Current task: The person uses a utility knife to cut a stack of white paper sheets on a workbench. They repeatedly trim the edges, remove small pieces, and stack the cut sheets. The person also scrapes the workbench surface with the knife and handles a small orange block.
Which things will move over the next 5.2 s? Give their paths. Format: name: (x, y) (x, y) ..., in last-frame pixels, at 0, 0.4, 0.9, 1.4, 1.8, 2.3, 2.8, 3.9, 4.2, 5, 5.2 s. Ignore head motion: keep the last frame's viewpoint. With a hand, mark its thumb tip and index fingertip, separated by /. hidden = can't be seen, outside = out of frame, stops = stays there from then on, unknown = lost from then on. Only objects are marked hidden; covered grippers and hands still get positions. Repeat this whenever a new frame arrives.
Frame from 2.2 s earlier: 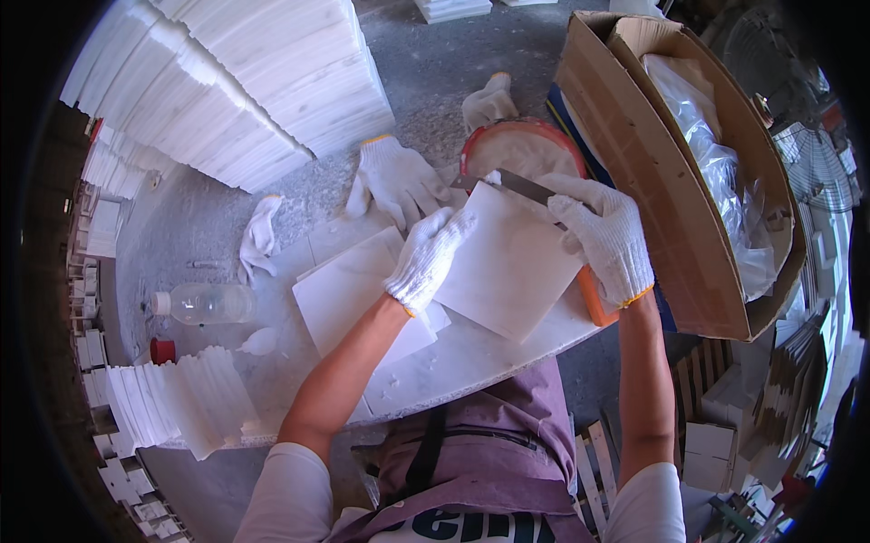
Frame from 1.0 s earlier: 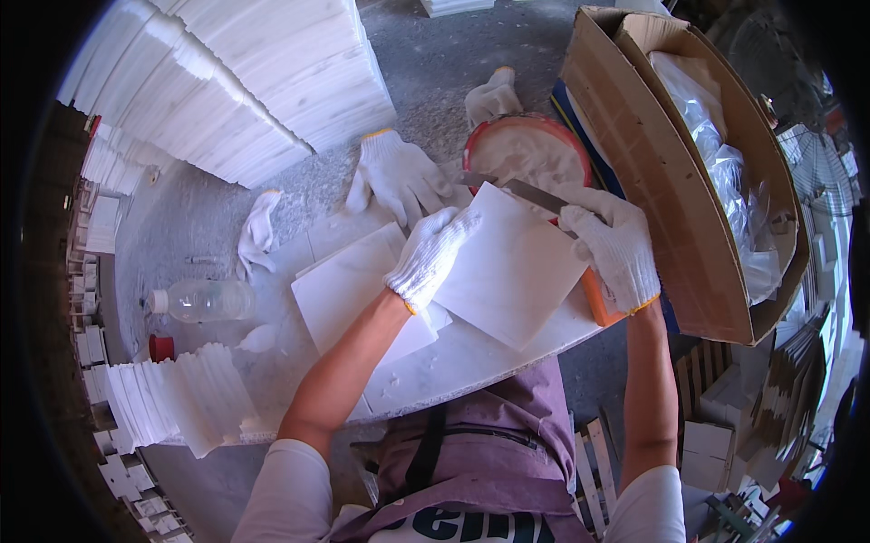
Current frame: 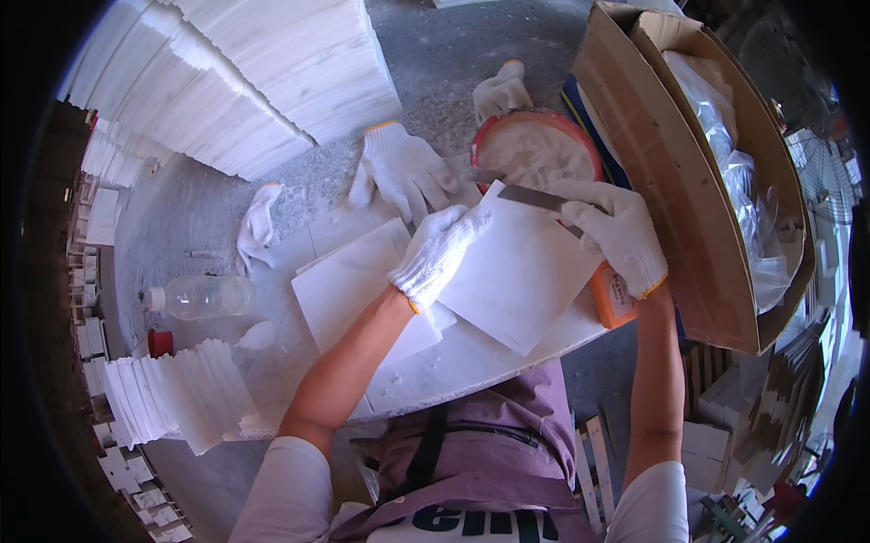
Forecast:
white square tile: (519, 269) (519, 268) (521, 265) (523, 288) (545, 249) (538, 259) (541, 256) (518, 306) (537, 320) (518, 370) (518, 370)
flat metal scraper blade: (536, 198) (535, 195) (580, 187) (579, 193) stops
small white glue bottle with red label: (258, 335) (258, 335) (258, 335) (258, 335) (258, 335) (258, 332) (254, 325) (412, 272) (632, 312) (571, 342) (566, 340)
left hand: (485, 221)/(488, 234) (482, 217)/(490, 227) (478, 218)/(487, 224) (504, 223)/(496, 215) (507, 211)/(500, 219) (514, 207)/(503, 220) (517, 203)/(505, 217) (504, 212)/(505, 226) (508, 267)/(510, 280) (488, 325)/(490, 341) (490, 328)/(489, 343)
right hand: (574, 205)/(561, 187) (572, 204)/(560, 187) (604, 200)/(600, 179) (453, 269)/(435, 204) (294, 328)/(271, 308) (262, 336)/(276, 309) (280, 328)/(264, 309) (461, 268)/(446, 216) (659, 317)/(643, 267) (593, 337)/(588, 305) (590, 335)/(585, 305)

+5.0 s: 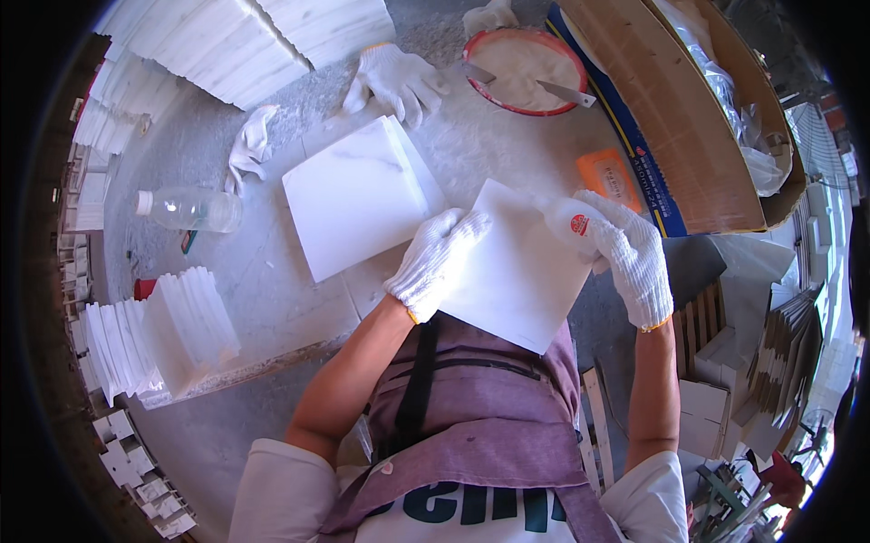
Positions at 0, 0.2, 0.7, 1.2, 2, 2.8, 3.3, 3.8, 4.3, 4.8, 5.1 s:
white square tile: (517, 266) (517, 267) (518, 267) (518, 267) (517, 267) (458, 277) (429, 268) (416, 275) (388, 283) stops
small white glue bottle with red label: (572, 221) (567, 220) (562, 214) (561, 212) (570, 216) (561, 157) (516, 147) (474, 123) (315, 116) (314, 130) (307, 131)
left hand: (483, 215)/(486, 237) (485, 217)/(485, 240) (487, 222)/(487, 236) (488, 222)/(486, 236) (487, 222)/(488, 235) (407, 235)/(418, 242) (377, 233)/(387, 246) (362, 247)/(371, 258) (331, 268)/(343, 270) stops
right hand: (594, 219)/(585, 199) (591, 218)/(581, 198) (586, 211)/(580, 193) (586, 210)/(580, 191) (595, 213)/(586, 196) (565, 174)/(558, 163) (517, 158)/(531, 138) (472, 143)/(485, 121) (327, 124)/(333, 109) (330, 135)/(325, 116) (337, 115)/(327, 95)

